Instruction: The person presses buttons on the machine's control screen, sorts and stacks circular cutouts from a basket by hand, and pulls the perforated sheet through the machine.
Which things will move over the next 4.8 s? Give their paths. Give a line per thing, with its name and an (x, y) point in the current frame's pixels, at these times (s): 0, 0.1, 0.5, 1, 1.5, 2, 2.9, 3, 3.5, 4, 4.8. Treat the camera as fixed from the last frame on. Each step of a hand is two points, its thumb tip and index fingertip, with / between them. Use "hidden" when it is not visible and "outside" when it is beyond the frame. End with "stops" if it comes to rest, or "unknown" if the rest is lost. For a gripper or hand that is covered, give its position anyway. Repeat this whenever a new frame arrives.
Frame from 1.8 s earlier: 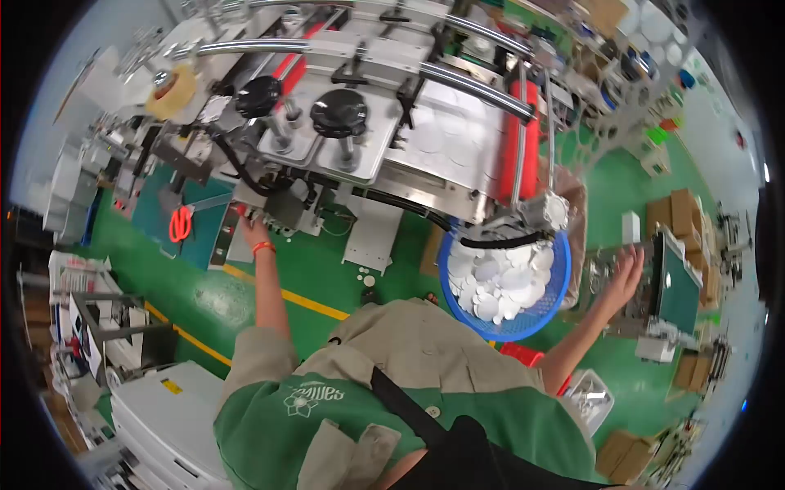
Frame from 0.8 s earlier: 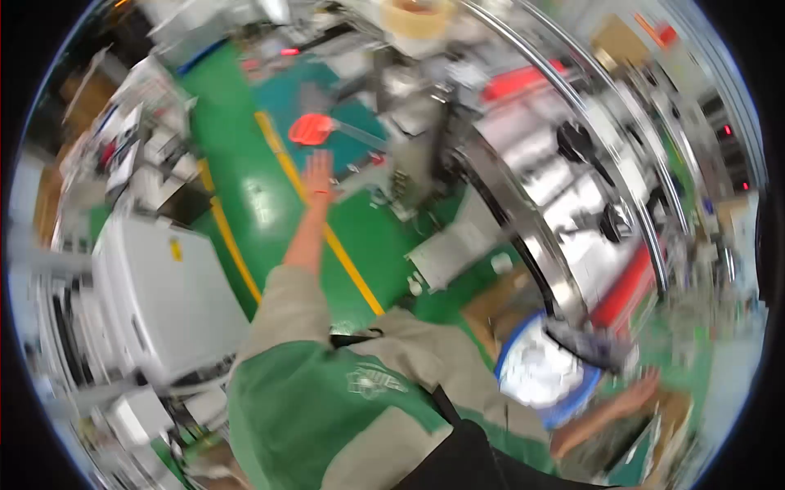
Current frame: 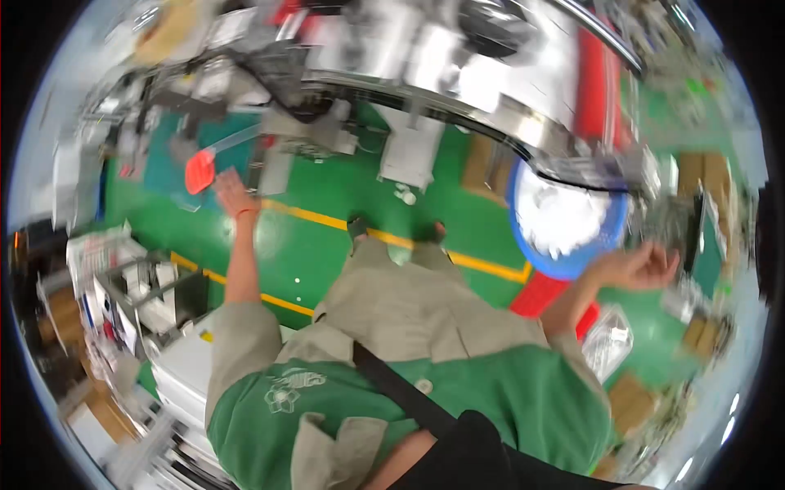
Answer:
left hand: (259, 192)/(231, 166) (249, 190)/(228, 170) (230, 191)/(220, 172) (120, 169)/(114, 171) (117, 154)/(120, 152) (116, 140)/(121, 139) (202, 249)/(215, 251) (225, 289)/(231, 286) (271, 261)/(258, 242) (253, 191)/(236, 168) (496, 212)/(478, 187)
right hand: (651, 242)/(674, 259) (598, 224)/(634, 222) (333, 245)/(336, 235) (236, 166)/(260, 165) (240, 169)/(261, 162) (254, 171)/(276, 165) (235, 180)/(258, 164) (232, 194)/(248, 168) (420, 266)/(419, 254) (588, 266)/(585, 256) (593, 147)/(597, 147)

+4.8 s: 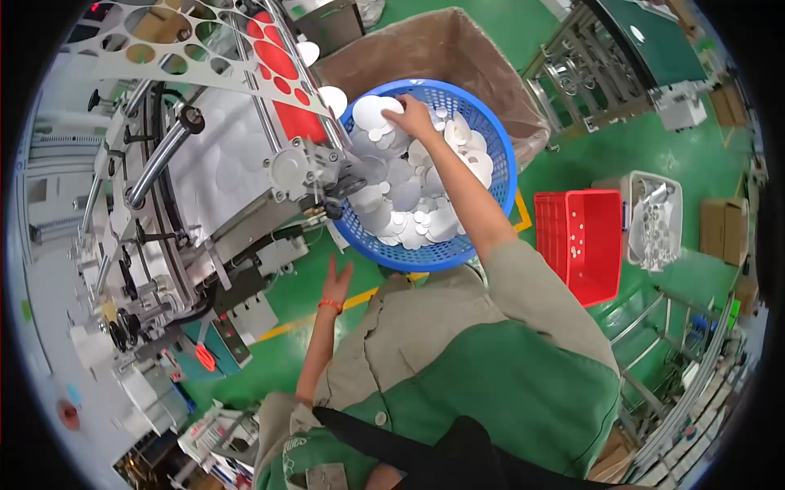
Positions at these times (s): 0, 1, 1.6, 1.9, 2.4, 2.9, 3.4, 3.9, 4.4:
bunch of white circular cutouts: (375, 114) (443, 181) (443, 173) (423, 193) (479, 159) (467, 161) (430, 207) (422, 184) (449, 42)
left hand: (350, 265)/(330, 253) (424, 189)/(426, 176) (402, 199)/(397, 192) (414, 202)/(401, 189) (397, 202)/(385, 192) (403, 201)/(396, 185) (408, 206)/(408, 187) (419, 201)/(413, 189) (450, 182)/(446, 168)
right hand: (382, 112)/(396, 101) (470, 168)/(460, 156) (482, 144)/(475, 136) (442, 191)/(445, 169) (483, 154)/(487, 140) (497, 153)/(501, 136) (450, 233)/(440, 220) (448, 198)/(429, 183) (461, 60)/(465, 41)

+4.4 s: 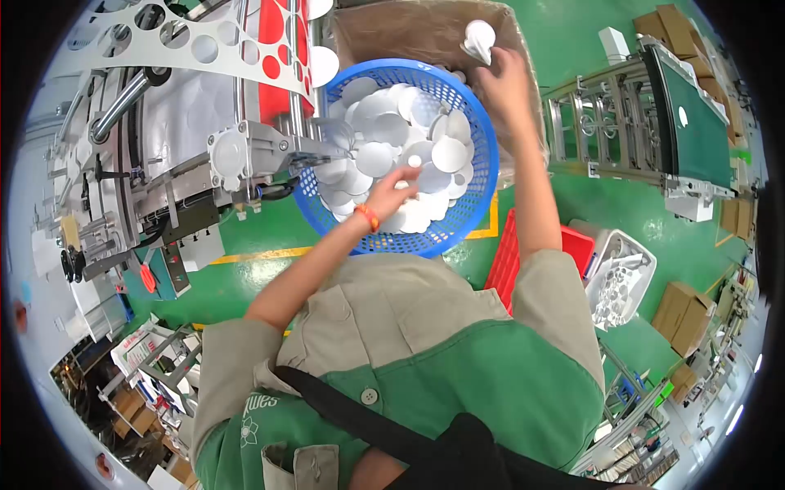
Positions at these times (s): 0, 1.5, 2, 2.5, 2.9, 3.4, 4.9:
bunch of white circular cutouts: hidden (397, 180) (378, 184) (372, 187) (376, 192) (377, 192) (377, 176)
left hand: (417, 188)/(420, 170) (327, 181)/(369, 167) (360, 182)/(370, 170) (364, 182)/(375, 170) (364, 182)/(372, 167) (357, 174)/(376, 180) (365, 174)/(366, 174)
right hand: (483, 65)/(496, 46) (406, 209)/(411, 188) (379, 229)/(409, 162) (383, 208)/(385, 167) (412, 158)/(414, 157) (402, 191)/(380, 179) (390, 174)/(393, 152)

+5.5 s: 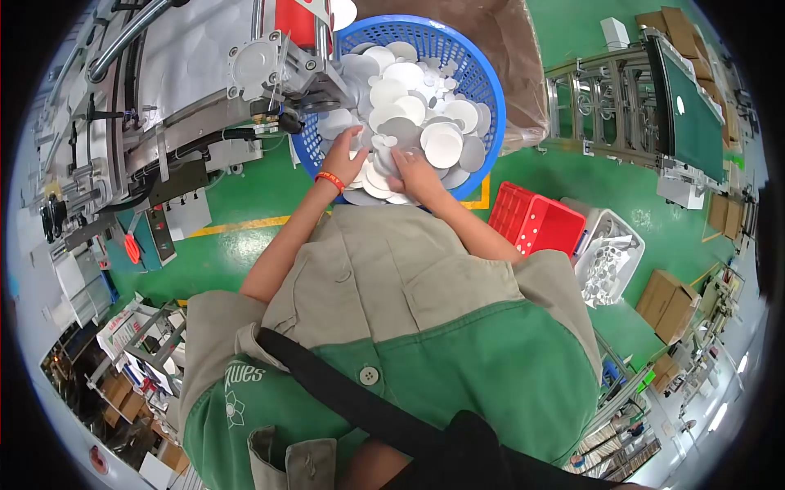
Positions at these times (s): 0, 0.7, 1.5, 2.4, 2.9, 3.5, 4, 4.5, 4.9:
bunch of white circular cutouts: (378, 157) (387, 141) (387, 143) (376, 142) (376, 140) (371, 145) (386, 142) (372, 144) (371, 144)
left hand: (365, 148)/(359, 128) (388, 133)/(382, 108) (393, 146)/(382, 115) (386, 141)/(377, 112) (383, 142)/(375, 111) (380, 142)/(372, 115) (385, 138)/(378, 114) (375, 134)/(368, 123) (375, 127)/(368, 106)
right hand: (392, 178)/(396, 149) (403, 146)/(395, 137) (405, 153)/(406, 128) (397, 151)/(401, 143) (397, 147)/(401, 135) (449, 125)/(451, 119) (393, 164)/(396, 137) (428, 130)/(434, 126) (451, 115)/(457, 109)

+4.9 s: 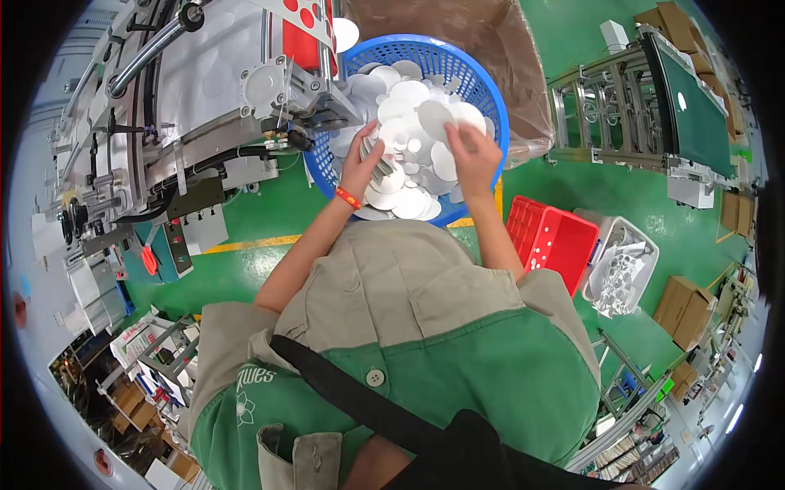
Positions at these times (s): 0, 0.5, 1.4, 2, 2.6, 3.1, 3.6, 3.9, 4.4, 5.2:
bunch of white circular cutouts: (378, 159) (396, 157) (397, 157) (403, 146) (527, 57) hidden hidden hidden hidden hidden
bunch of white circular cutouts: hidden hidden hidden hidden hidden (452, 152) (451, 122) (423, 127) (397, 176) (403, 181)
left hand: (381, 143)/(375, 124) (378, 137)/(385, 135) (373, 137)/(383, 130) (367, 144)/(377, 132) (382, 154)/(390, 150) (370, 170)/(376, 163) (377, 165)/(378, 153) (393, 161)/(374, 140) (396, 176)/(415, 184) (392, 161)/(413, 165)
right hand: (451, 128)/(457, 122) (400, 179)/(398, 151) (402, 171)/(402, 156) (420, 146)/(423, 135) (531, 63)/(583, 48) (453, 149)/(450, 122) (463, 134)/(470, 120) (442, 139)/(443, 128) (398, 185)/(432, 114) (429, 151)/(427, 143)

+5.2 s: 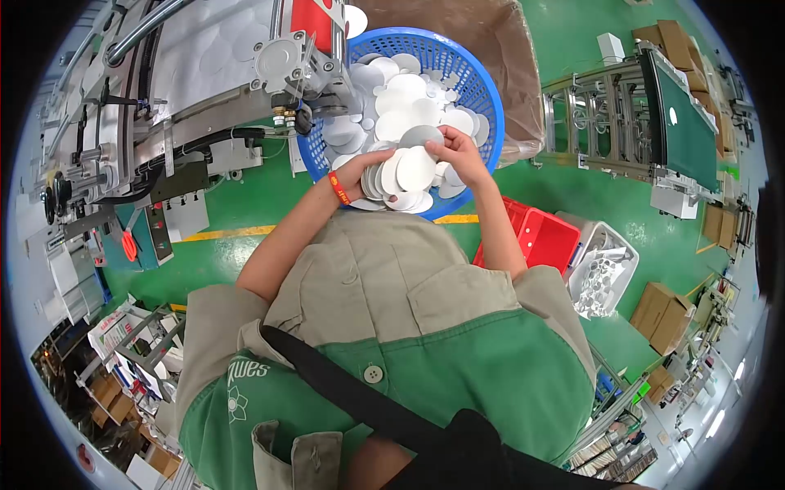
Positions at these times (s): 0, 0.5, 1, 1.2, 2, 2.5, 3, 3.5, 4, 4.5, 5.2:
bunch of white circular cutouts: (400, 171) (380, 169) (387, 152) (397, 154) (393, 166) (398, 149) (402, 147) (393, 152) (416, 137) (411, 145) (549, 44)
left hand: (391, 151)/(411, 157) (378, 148)/(386, 139) (369, 119)/(396, 129) (381, 129)/(402, 134) (385, 151)/(389, 136) (370, 124)/(392, 130) (379, 128)/(394, 133) (376, 131)/(388, 120) (389, 148)/(381, 115) (377, 132)/(369, 123) (372, 149)/(375, 144)
right hand: (428, 144)/(426, 136) (462, 131)/(466, 121) (399, 172)/(398, 143) (397, 173)/(400, 137) (440, 140)/(437, 118) (413, 153)/(405, 137) (413, 152)/(413, 132) (404, 162)/(404, 131) (439, 140)/(442, 119) (425, 150)/(421, 145) (540, 60)/(556, 52)

